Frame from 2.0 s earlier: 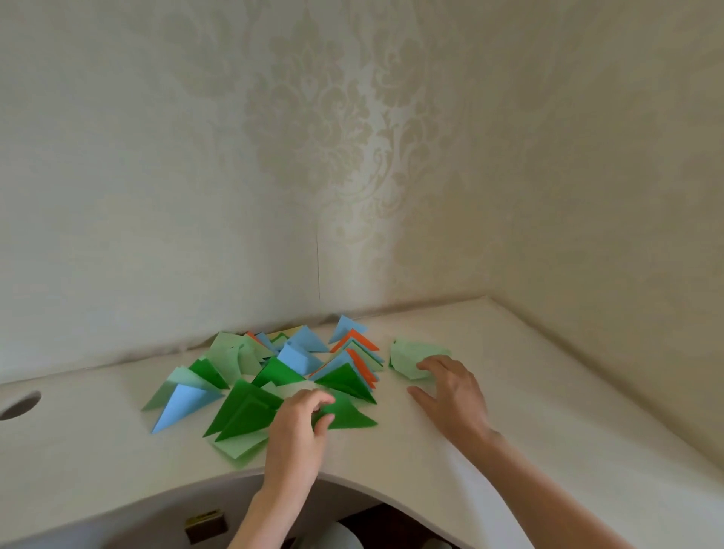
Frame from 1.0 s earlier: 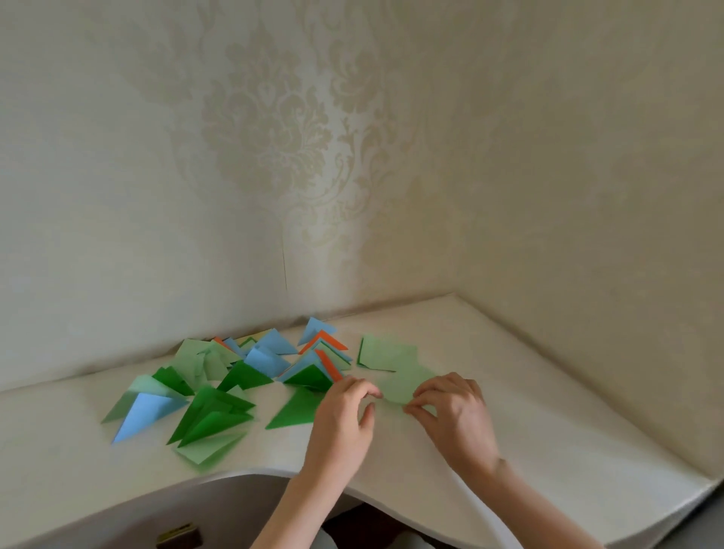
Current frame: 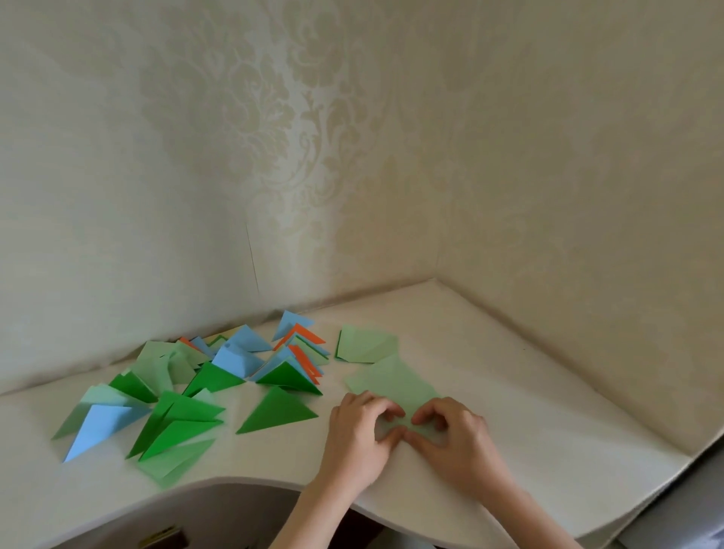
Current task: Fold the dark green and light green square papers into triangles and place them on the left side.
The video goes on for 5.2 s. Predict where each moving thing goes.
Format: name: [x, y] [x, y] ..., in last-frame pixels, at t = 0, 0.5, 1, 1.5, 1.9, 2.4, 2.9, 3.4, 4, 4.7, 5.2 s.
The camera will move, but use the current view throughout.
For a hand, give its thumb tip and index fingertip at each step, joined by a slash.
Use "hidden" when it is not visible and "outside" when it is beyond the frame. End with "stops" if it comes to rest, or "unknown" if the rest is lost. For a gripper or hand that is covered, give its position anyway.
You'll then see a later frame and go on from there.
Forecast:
light green paper: [400, 408] [397, 413] [408, 422] [416, 422] [415, 418] [412, 424] [431, 436] [402, 442] [372, 423] stops
left hand: [406, 423]/[405, 412] [371, 419]/[393, 406] [386, 431]/[399, 420] [402, 436]/[405, 432] [413, 424]/[409, 401] [397, 422]/[403, 396] [417, 441]/[426, 407] [405, 458]/[400, 418] [367, 431]/[369, 415] [358, 428]/[358, 411] [378, 431]/[363, 415]
right hand: [402, 434]/[416, 427] [408, 443]/[411, 433] [425, 430]/[424, 433] [419, 456]/[429, 449] [416, 434]/[432, 441] [425, 446]/[426, 424] [421, 442]/[423, 423] [449, 454]/[412, 413] [393, 430]/[392, 413] [395, 429]/[397, 412] [402, 427]/[400, 412]

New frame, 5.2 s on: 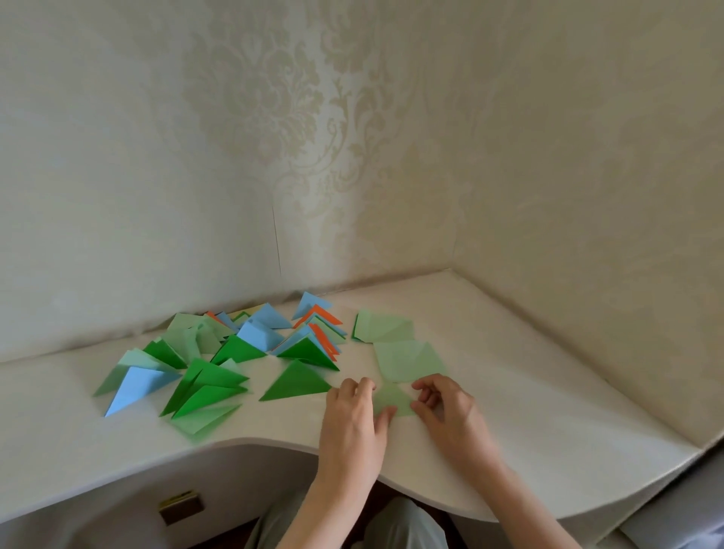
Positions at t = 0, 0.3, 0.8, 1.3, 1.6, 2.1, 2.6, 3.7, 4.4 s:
light green paper: [391, 400] [396, 401] [352, 389] [300, 384] stops
light green paper: [407, 360] [407, 360] [407, 360] [397, 356] [399, 356] [418, 374] [432, 374] [425, 377] [419, 378]
left hand: [393, 407]/[379, 391] [396, 404]/[384, 383] [342, 387]/[345, 370] [301, 398]/[293, 374] [299, 395]/[305, 390] [366, 393]/[369, 387] [419, 395]/[417, 397] [401, 393]/[416, 390] [403, 395]/[413, 388]
right hand: [415, 405]/[414, 391] [417, 407]/[414, 392] [405, 394]/[412, 370] [387, 383]/[397, 373] [395, 382]/[399, 381] [420, 402]/[422, 401] [426, 401]/[429, 402] [426, 407]/[425, 398] [431, 392]/[432, 394]

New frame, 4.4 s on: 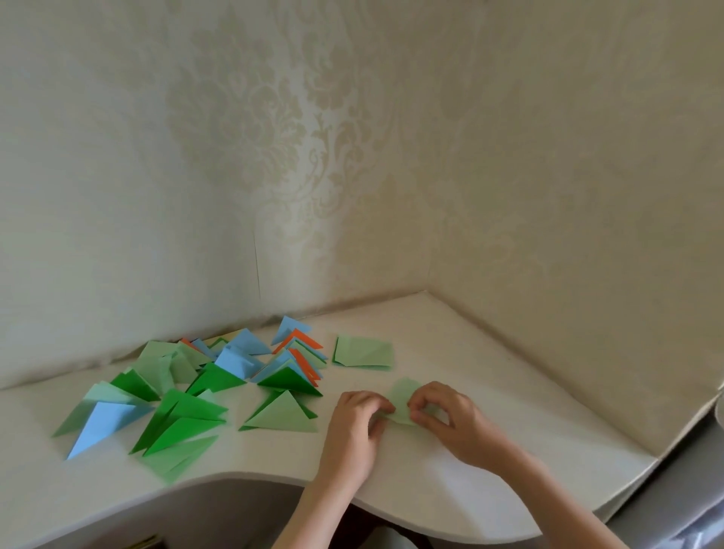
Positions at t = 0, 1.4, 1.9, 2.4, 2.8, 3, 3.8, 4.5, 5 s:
light green paper: [400, 401] [404, 405] [407, 397] [398, 424] [384, 415] [382, 408] [380, 418] [389, 413] [293, 422]
left hand: [385, 418]/[395, 411] [382, 408]/[386, 394] [406, 435]/[416, 414] [394, 437]/[395, 418] [364, 423]/[365, 415] [381, 418]/[371, 414] [351, 423]/[358, 417] [376, 412]/[385, 394] [282, 426]/[283, 403]
right hand: [412, 414]/[413, 416] [415, 427]/[424, 410] [411, 422]/[422, 410] [437, 441]/[401, 405] [403, 423]/[400, 409] [386, 413]/[396, 405] [405, 420]/[404, 407] [407, 421]/[405, 410] [345, 365]/[355, 344]

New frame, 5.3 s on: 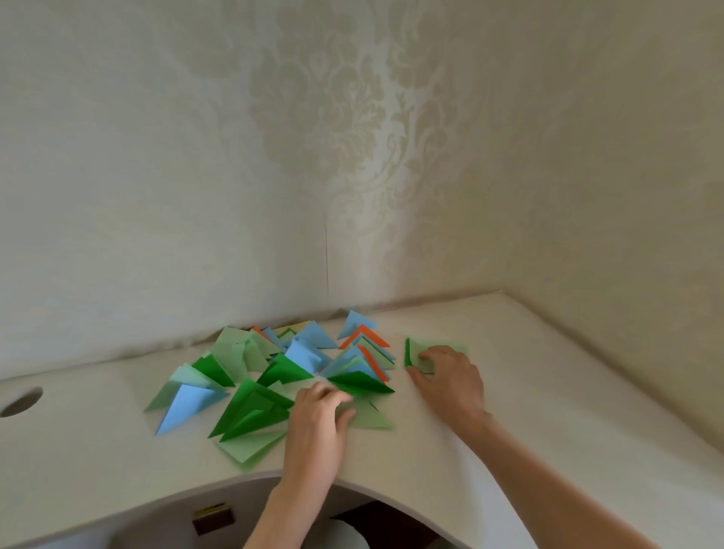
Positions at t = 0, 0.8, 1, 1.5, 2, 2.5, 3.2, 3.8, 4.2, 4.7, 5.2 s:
light green paper: [428, 353] [466, 395] [493, 409] [492, 411] [486, 415] [486, 420] [492, 424] [485, 430] [493, 421] [519, 438] [474, 435]
left hand: [352, 416]/[351, 403] [435, 426]/[441, 411] [460, 442]/[477, 422] [487, 439]/[485, 435] [470, 437]/[480, 435] [459, 438]/[482, 428] [482, 434]/[482, 420] [454, 430]/[467, 420] [507, 498]/[522, 464] [501, 493]/[520, 463] [450, 438]/[458, 424]
right hand: [414, 361]/[421, 352] [479, 410]/[481, 409] [488, 448]/[487, 448] [487, 452]/[495, 444] [497, 458]/[497, 441] [498, 444]/[503, 453] [502, 448]/[513, 463] [504, 459]/[511, 445] [512, 459]/[512, 443] [573, 464]/[511, 410] [495, 456]/[495, 451]

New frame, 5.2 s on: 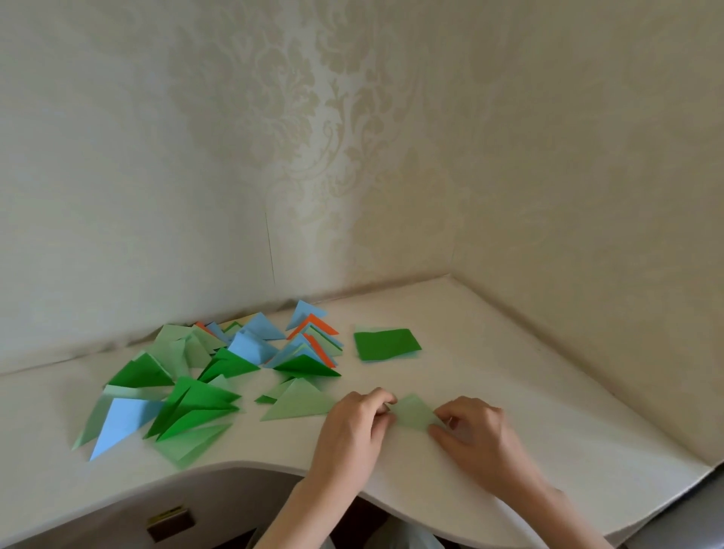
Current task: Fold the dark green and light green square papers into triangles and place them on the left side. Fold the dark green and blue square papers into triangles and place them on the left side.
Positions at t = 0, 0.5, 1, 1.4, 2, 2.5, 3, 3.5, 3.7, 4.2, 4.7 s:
light green paper: [414, 412] [419, 402] [413, 408] [417, 411] [428, 416] [303, 411] [310, 388] stops
dark green square paper: [387, 344] [387, 344] [387, 344] [387, 344] [387, 344] [387, 344] [377, 342] [378, 342] [383, 344] [409, 351] [435, 387]
left hand: [391, 416]/[398, 402] [405, 404]/[401, 395] [382, 404]/[390, 400] [381, 393]/[391, 392] [409, 398]/[413, 395] [301, 402]/[297, 393] [305, 399]/[309, 395] [302, 385]/[304, 381] [321, 382]/[323, 379] [386, 396]/[388, 390] [416, 409]/[417, 404]
right hand: [432, 430]/[433, 424] [412, 405]/[427, 394] [430, 424]/[434, 405] [436, 428]/[435, 412] [434, 428]/[436, 413] [391, 379]/[394, 358] [367, 353]/[372, 342] [366, 350]/[372, 351] [378, 356]/[379, 361] [415, 366]/[412, 360] [429, 413]/[426, 411]

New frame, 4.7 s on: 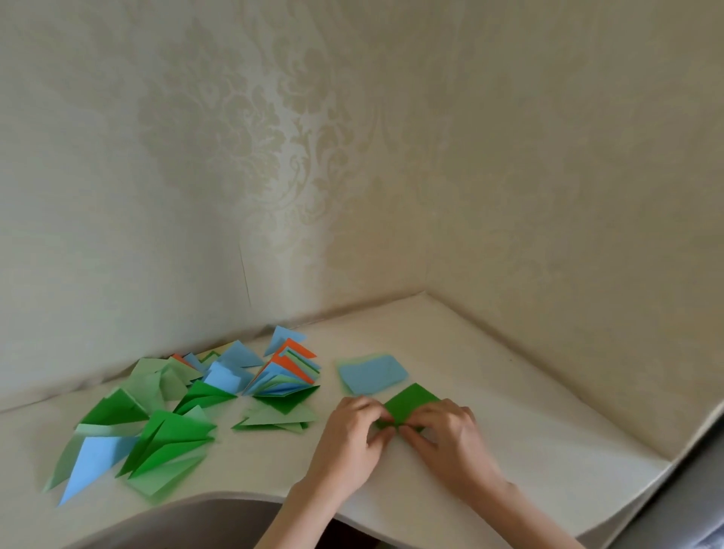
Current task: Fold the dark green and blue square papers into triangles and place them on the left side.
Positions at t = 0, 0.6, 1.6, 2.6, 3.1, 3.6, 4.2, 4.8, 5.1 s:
dark green square paper: [408, 403] [407, 403] [397, 413] [404, 412] [403, 417] [409, 412] [404, 430] [387, 427] [385, 422]
left hand: [390, 426]/[392, 420] [396, 406]/[396, 403] [369, 428]/[389, 410] [400, 412]/[390, 400] [384, 416]/[382, 404] [400, 430]/[414, 404] [411, 447]/[407, 427] [376, 429]/[376, 415] [387, 426]/[380, 410]
right hand: [402, 429]/[400, 428] [396, 422]/[400, 410] [408, 414]/[412, 425] [403, 430]/[418, 433] [411, 434]/[413, 407] [410, 432]/[414, 408] [456, 448]/[412, 399] [405, 441]/[398, 427] [388, 424]/[395, 411]

